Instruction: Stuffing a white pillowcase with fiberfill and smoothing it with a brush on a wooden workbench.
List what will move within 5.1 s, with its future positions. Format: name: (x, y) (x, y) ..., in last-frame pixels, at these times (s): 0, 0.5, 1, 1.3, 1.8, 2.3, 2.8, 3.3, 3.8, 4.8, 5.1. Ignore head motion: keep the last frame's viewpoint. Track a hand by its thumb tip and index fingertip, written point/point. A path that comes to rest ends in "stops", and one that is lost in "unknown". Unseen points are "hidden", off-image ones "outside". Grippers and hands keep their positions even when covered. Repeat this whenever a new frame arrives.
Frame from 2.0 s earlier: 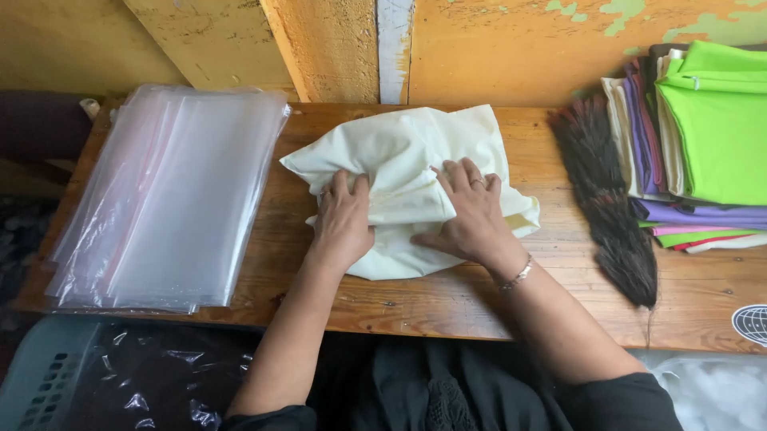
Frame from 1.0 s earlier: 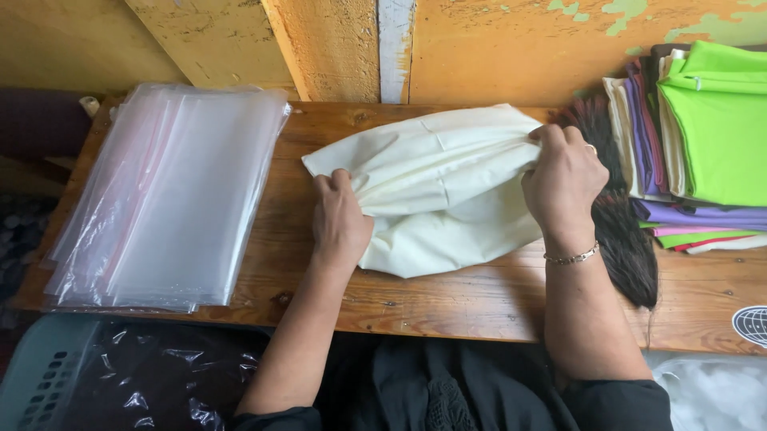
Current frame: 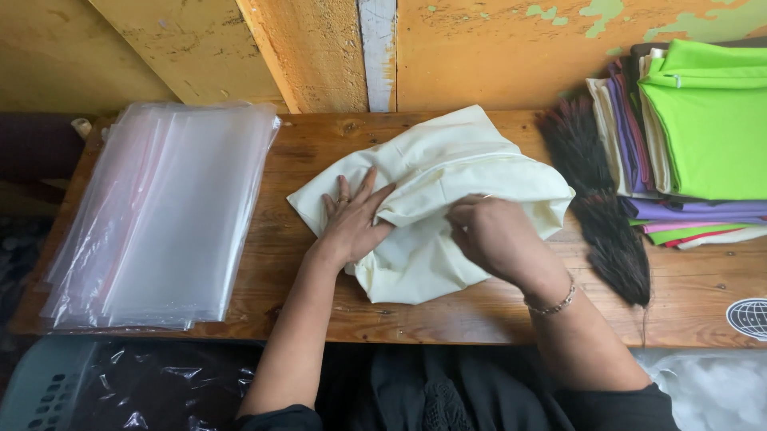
cream-white pillowcase: (431, 201) (409, 207) (410, 206) (411, 208) (406, 212) (411, 210) (413, 209) (414, 208) (406, 207) (449, 178) (443, 183)
left hand: (392, 223)/(394, 186) (433, 165)/(431, 155) (429, 172)/(429, 169) (446, 208)/(427, 180) (434, 175)/(431, 155) (426, 176)/(428, 150) (432, 178)/(432, 157) (425, 182)/(427, 161) (423, 239)/(431, 223) (374, 201)/(381, 178) (399, 216)/(394, 189)
right hand: (457, 230)/(453, 230) (401, 245)/(399, 238) (423, 247)/(408, 240) (485, 185)/(486, 175) (464, 195)/(470, 186) (421, 205)/(420, 203) (433, 200)/(427, 181) (440, 247)/(432, 234) (502, 214)/(491, 151) (565, 180)/(576, 171) (542, 229)/(543, 182)

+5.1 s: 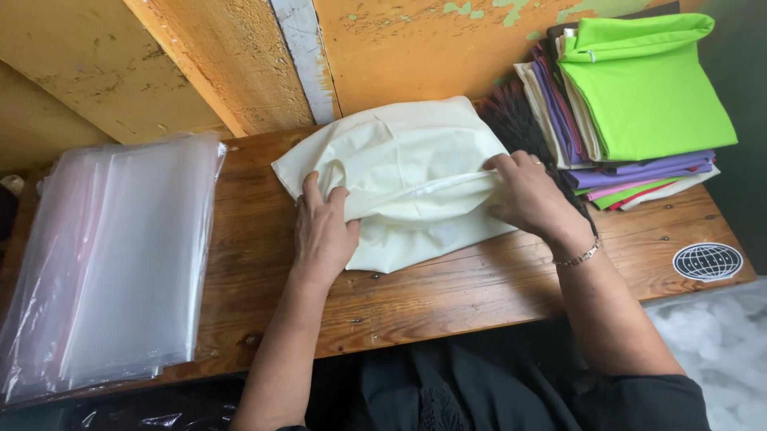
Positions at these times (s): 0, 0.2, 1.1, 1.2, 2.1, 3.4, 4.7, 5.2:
clump of white fiberfill: hidden hidden hidden hidden (669, 398) (664, 363) hidden hidden
left hand: (354, 223)/(345, 198) (375, 229)/(346, 178) (658, 349)/(649, 348) (671, 359)/(655, 352) (605, 366)/(666, 329) (656, 368)/(673, 329) (649, 380)/(657, 358) (672, 369)/(673, 325)
right hand: (495, 213)/(489, 168) (491, 210)/(504, 156) (728, 355)/outside (677, 371)/(718, 329) (659, 401)/(650, 386) (648, 349)/(656, 348) unknown

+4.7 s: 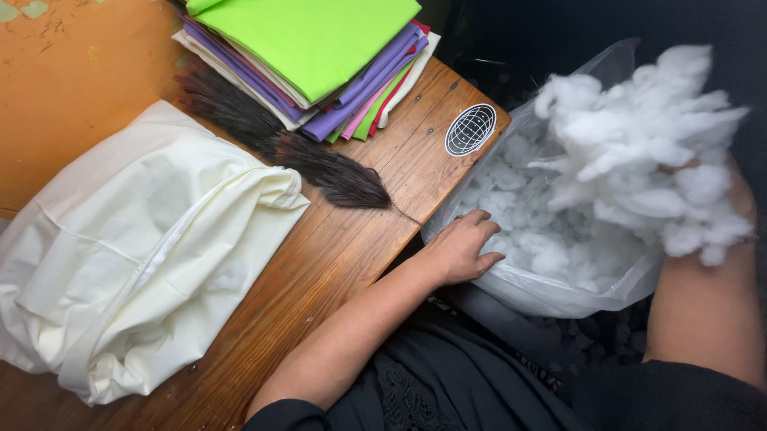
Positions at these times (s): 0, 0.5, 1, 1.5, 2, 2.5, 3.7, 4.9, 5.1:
cream-white pillowcase: (144, 251) (144, 251) (144, 251) (93, 264) (110, 255) (58, 284) (118, 273) (78, 298) (80, 295)
clump of white fiberfill: hidden hidden (556, 151) outside (202, 277) (214, 239) (208, 248) (212, 242) (173, 265)
left hand: (498, 256)/(497, 230) (496, 250)/(484, 206) (399, 267)/(399, 234) (148, 310)/(93, 269) (96, 255)/(82, 237) (98, 302)/(94, 260) (169, 318)/(134, 247) (132, 277)/(135, 238) (147, 273)/(129, 241)

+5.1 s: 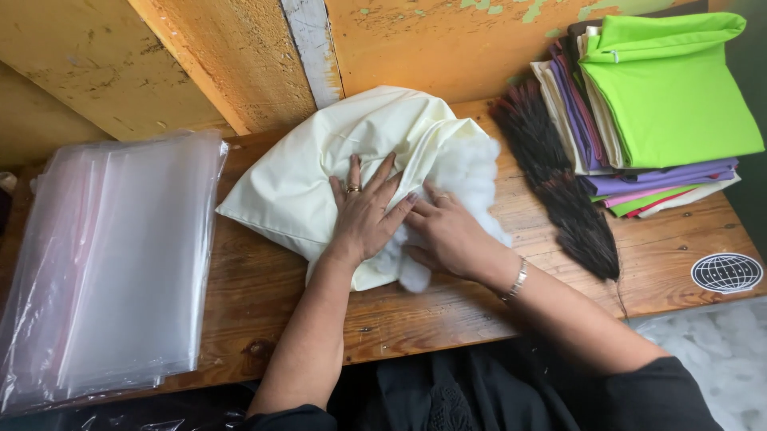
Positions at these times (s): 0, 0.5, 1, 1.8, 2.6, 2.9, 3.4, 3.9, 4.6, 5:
cream-white pillowcase: (357, 182) (355, 180) (352, 178) (376, 179) (365, 172) (365, 179) (370, 189) (375, 195) (382, 192) (389, 189)
clump of white fiberfill: (446, 206) (435, 201) (431, 202) (408, 228) (408, 228) (408, 228) (408, 228) (408, 228) (408, 228) (439, 269)
left hand: (416, 199)/(409, 170) (417, 234)/(409, 176) (405, 226)/(409, 190) (372, 206)/(378, 171) (315, 218)/(315, 212) (351, 273)/(338, 224) (338, 267)/(315, 242) (360, 266)/(325, 241) (401, 221)/(391, 182) (404, 208)/(392, 169)
right hand: (412, 252)/(402, 216) (449, 219)/(449, 172) (461, 228)/(446, 177) (518, 206)/(528, 196) (484, 171)/(484, 163) (465, 218)/(465, 177) (453, 248)/(453, 216) (401, 250)/(400, 222) (536, 194)/(530, 154) (471, 287)/(474, 250)

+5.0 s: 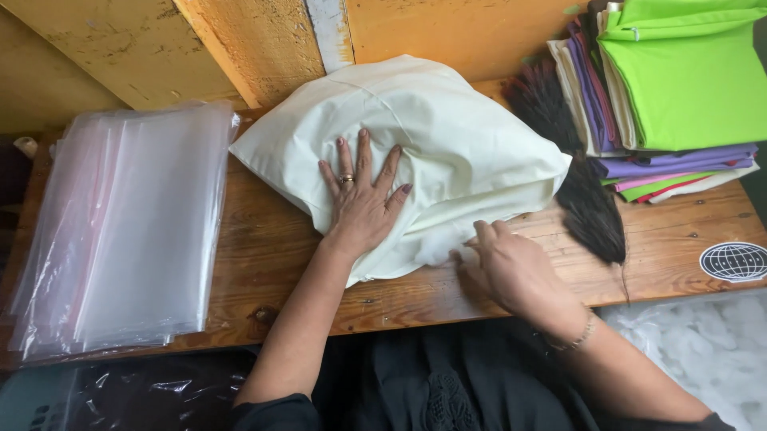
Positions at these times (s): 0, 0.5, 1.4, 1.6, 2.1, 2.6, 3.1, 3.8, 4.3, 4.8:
cream-white pillowcase: (395, 165) (396, 165) (397, 159) (399, 161) (402, 161) (404, 161) (406, 161) (398, 175) (391, 173) (402, 232)
left hand: (409, 185)/(399, 146) (414, 202)/(391, 165) (392, 213)/(399, 236) (386, 209)/(396, 226) (436, 256)/(403, 216) (419, 277)/(408, 214) (413, 280)/(415, 211) (321, 275)/(354, 262) (384, 232)/(375, 168) (391, 221)/(395, 187)
right hand: (473, 267)/(478, 231) (410, 250)/(409, 233) (402, 206)/(399, 184) (399, 221)/(391, 212) (425, 260)/(411, 244) (418, 287)/(424, 266) (420, 274)/(421, 269) (589, 188)/(592, 194) (457, 230)/(466, 149) (465, 192)/(455, 153)

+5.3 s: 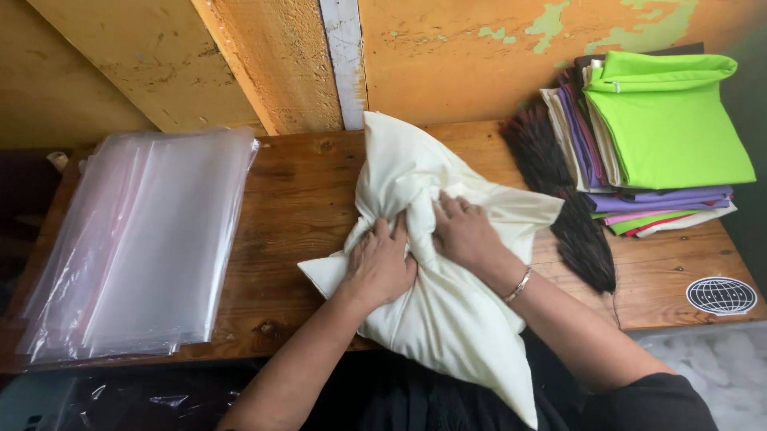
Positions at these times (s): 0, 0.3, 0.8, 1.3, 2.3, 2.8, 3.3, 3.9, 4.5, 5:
cream-white pillowcase: (431, 254) (430, 254) (432, 253) (436, 234) (421, 227) (412, 239) (412, 248) (398, 233) (393, 245) (414, 240)
left hand: (412, 256)/(404, 217) (406, 243)/(375, 254) (427, 259)/(414, 217) (407, 236)/(390, 235) (403, 231)/(390, 231) (404, 211)/(395, 168) (408, 220)/(400, 208) (356, 211)/(332, 204) (392, 209)/(375, 178) (383, 217)/(370, 212)
right hand: (434, 237)/(430, 201) (474, 213)/(480, 188) (434, 287)/(432, 255) (475, 206)/(471, 203) (455, 228)/(457, 210) (415, 228)/(417, 198) (397, 223)/(389, 191) (495, 245)/(478, 225) (416, 257)/(411, 220) (450, 205)/(442, 191)

